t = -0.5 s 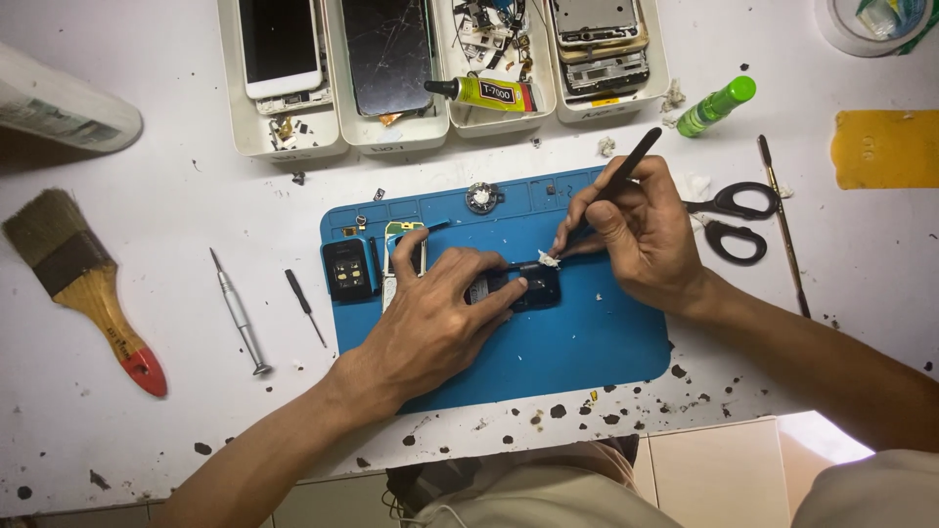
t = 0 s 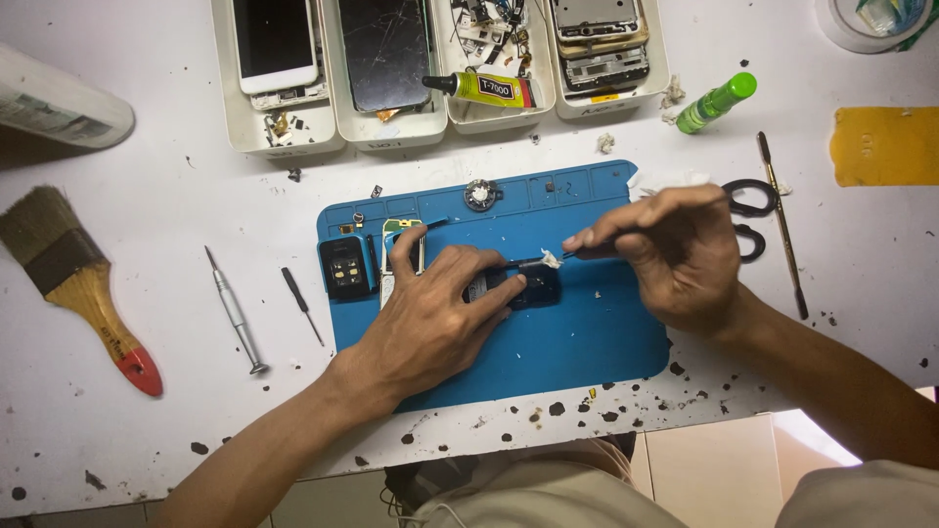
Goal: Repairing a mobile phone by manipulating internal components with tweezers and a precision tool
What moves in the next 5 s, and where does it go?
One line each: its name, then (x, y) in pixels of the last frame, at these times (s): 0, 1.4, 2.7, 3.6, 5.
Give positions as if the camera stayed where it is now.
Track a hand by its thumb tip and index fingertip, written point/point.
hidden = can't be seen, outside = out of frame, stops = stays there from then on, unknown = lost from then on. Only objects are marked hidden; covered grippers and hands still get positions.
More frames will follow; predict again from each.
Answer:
black tweezers: (609, 248) (654, 307) (594, 292) (583, 274) (568, 282)
small white tissue wad: (549, 260) (550, 299) (498, 286) (498, 289) (479, 292)
left hand: (504, 304)/(520, 283) (498, 301)/(524, 283) (484, 306)/(495, 289) (485, 307)/(491, 286) (485, 309)/(475, 254)
right hand: (621, 244)/(638, 220) (636, 308)/(658, 290) (584, 309)/(589, 294) (576, 285)/(568, 267) (564, 297)/(554, 284)

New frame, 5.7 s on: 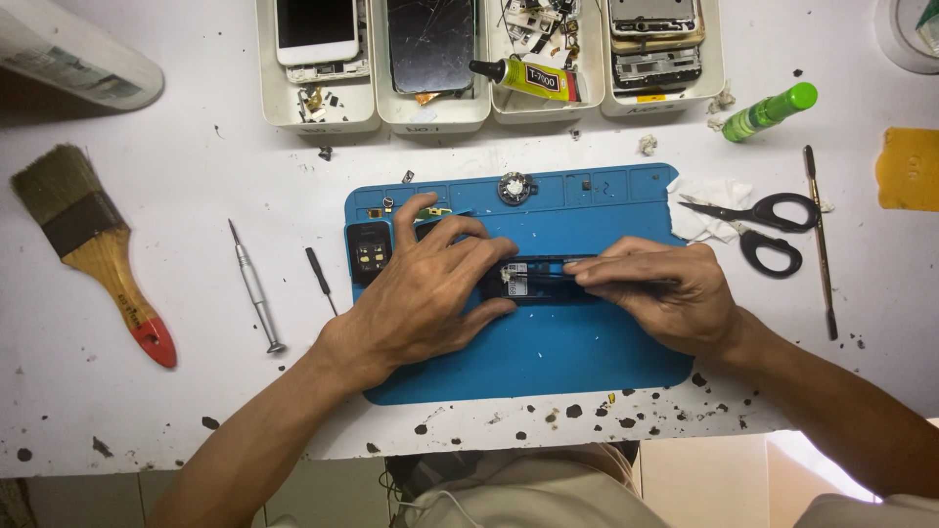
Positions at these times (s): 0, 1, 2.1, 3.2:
black tweezers: (599, 279) (599, 268) (609, 257) (621, 277)
small white tissue wad: (508, 273) (517, 266) (520, 262) (554, 268)
left hand: (511, 304)/(506, 253) (510, 307)/(506, 249) (508, 306)/(506, 250) (514, 308)/(524, 264)
right hand: (591, 295)/(582, 279) (605, 286)/(595, 270) (603, 270)/(598, 249) (610, 292)/(610, 271)

